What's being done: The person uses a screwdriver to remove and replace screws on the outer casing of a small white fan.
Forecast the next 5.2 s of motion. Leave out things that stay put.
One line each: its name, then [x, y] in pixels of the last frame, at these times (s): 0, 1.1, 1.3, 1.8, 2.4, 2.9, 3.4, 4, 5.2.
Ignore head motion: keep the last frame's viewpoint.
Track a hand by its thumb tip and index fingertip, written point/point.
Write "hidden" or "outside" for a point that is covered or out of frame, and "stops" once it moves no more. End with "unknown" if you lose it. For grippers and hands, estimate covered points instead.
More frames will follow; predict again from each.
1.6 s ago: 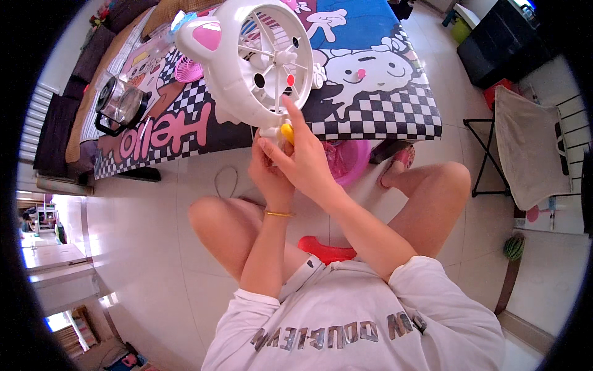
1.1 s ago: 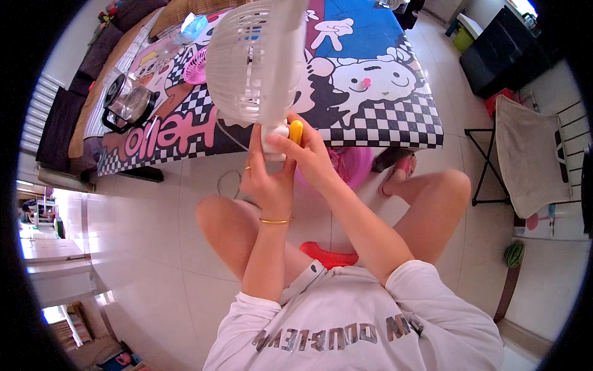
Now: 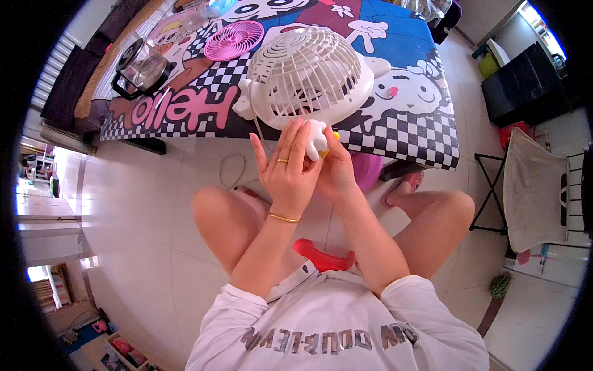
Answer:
small white fan: [309, 79] [316, 92] [315, 93] [313, 97] stops
yellow-handled screwdriver: [332, 144] [339, 173] [338, 176] [351, 174] [347, 160] [334, 159] [317, 166] stops
left hand: [312, 150]/[307, 123] [308, 161]/[316, 153] [314, 164]/[317, 156] [315, 167]/[321, 160] stops
right hand: [333, 125]/[307, 123] [331, 147]/[323, 157] [329, 152]/[322, 160] [344, 154]/[338, 157] [346, 160]/[345, 151] [325, 164]/[329, 151] [313, 172]/[317, 156] [304, 165]/[311, 139] [311, 169]/[310, 160]

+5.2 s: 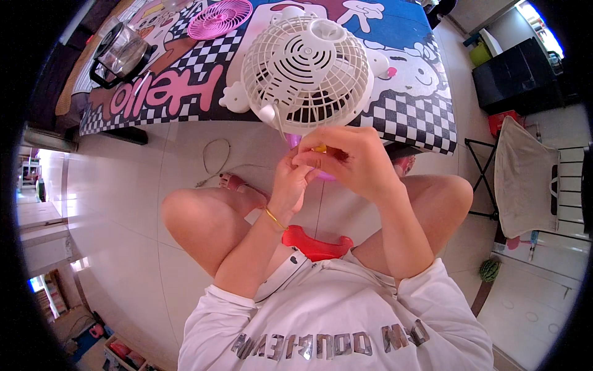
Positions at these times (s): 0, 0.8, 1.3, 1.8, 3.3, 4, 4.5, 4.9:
right hand: [311, 152]/[310, 142] [322, 150]/[316, 136] [325, 146]/[321, 130] [321, 155]/[312, 140] [318, 155]/[314, 140] [319, 149]/[318, 138] [326, 151]/[326, 135] [322, 152]/[319, 135]

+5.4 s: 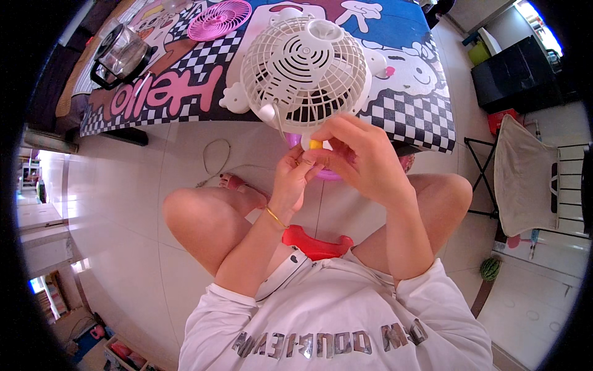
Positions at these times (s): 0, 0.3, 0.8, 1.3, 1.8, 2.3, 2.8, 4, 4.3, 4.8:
right hand: [320, 148]/[321, 135] [316, 141]/[319, 131] [315, 154]/[316, 139] [319, 140]/[327, 130] [311, 151]/[314, 139] [316, 138]/[327, 130] [310, 145]/[324, 141] [320, 153]/[318, 132] [328, 159]/[320, 146] [331, 156]/[336, 148]

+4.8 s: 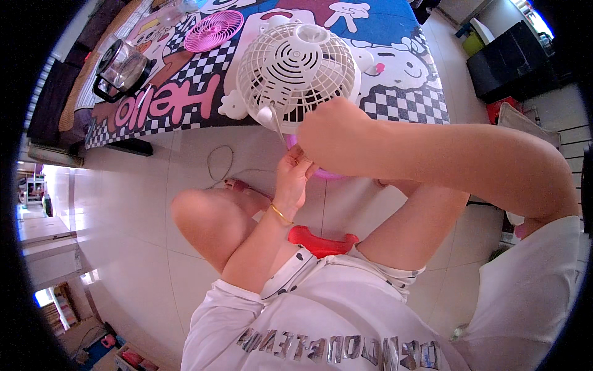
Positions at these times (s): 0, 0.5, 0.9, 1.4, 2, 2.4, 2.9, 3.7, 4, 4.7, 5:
yellow-handled screwdriver: hidden hidden hidden hidden hidden hidden hidden [341, 134] [353, 134] hidden hidden
right hand: [326, 152]/[331, 144] [325, 153]/[317, 143] [314, 144]/[314, 137] [317, 144]/[320, 135] [315, 150]/[316, 142] [311, 146]/[311, 139] [325, 140]/[321, 131] [344, 125]/[357, 122] [360, 141]/[365, 129] [339, 140]/[326, 129] [332, 145]/[327, 136]

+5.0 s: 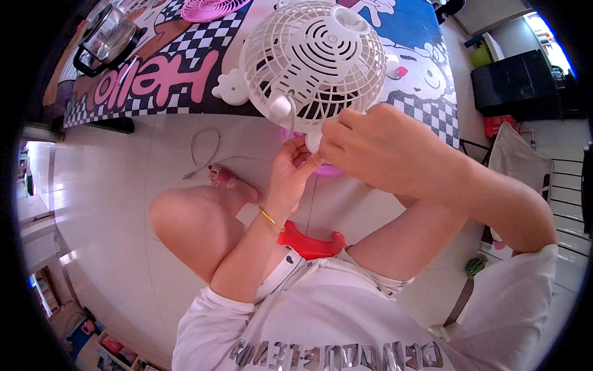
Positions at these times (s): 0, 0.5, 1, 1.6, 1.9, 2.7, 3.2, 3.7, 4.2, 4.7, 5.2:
small white fan: [312, 67] [312, 69] [311, 68] [302, 54] [299, 51] [300, 35] [310, 32] [302, 38] [302, 35] [302, 36] [297, 39]
yellow-handled screwdriver: hidden hidden hidden [405, 161] [395, 157] [387, 153] [386, 153] [357, 154] [349, 137] [411, 90] [403, 75]
left hand: [322, 154]/[316, 138] [323, 151]/[315, 138] [323, 150]/[315, 136] [349, 115]/[341, 111] [360, 100]/[358, 105] [369, 84]/[366, 83] [246, 82]/[252, 71] [248, 95]/[246, 81] [275, 100]/[269, 88] [314, 107]/[297, 98] [311, 109]/[295, 106]
right hand: [350, 158]/[345, 147] [343, 158]/[341, 146] [328, 153]/[333, 139] [408, 148]/[407, 145] [400, 140]/[395, 143] [398, 132]/[390, 138] [397, 133]/[387, 139] [375, 135]/[362, 142] [365, 111]/[352, 123] [404, 79]/[402, 92] [398, 69]/[406, 70]

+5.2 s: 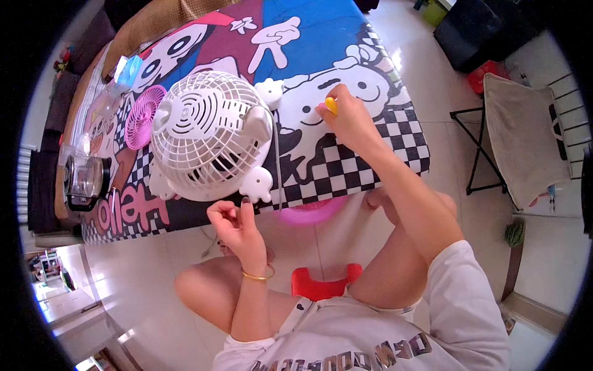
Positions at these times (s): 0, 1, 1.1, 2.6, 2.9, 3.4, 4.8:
small white fan: [211, 134] [211, 134] [211, 134] [213, 132] [214, 139] [213, 152] [215, 159]
yellow-handled screwdriver: [332, 106] [338, 128] [341, 126] [318, 165] [287, 189] [279, 193] [278, 196]
left hand: [247, 200]/[232, 205] [256, 206]/[242, 200] [257, 205]/[242, 199] [192, 182]/[203, 167] [214, 192]/[219, 176] [229, 205]/[232, 189] [234, 214]/[235, 197]
right hand: [322, 105]/[334, 98] [318, 130]/[322, 127] [328, 124]/[332, 120] [293, 176]/[298, 172] [265, 202]/[267, 197] [258, 202]/[264, 198] [255, 204]/[267, 199]

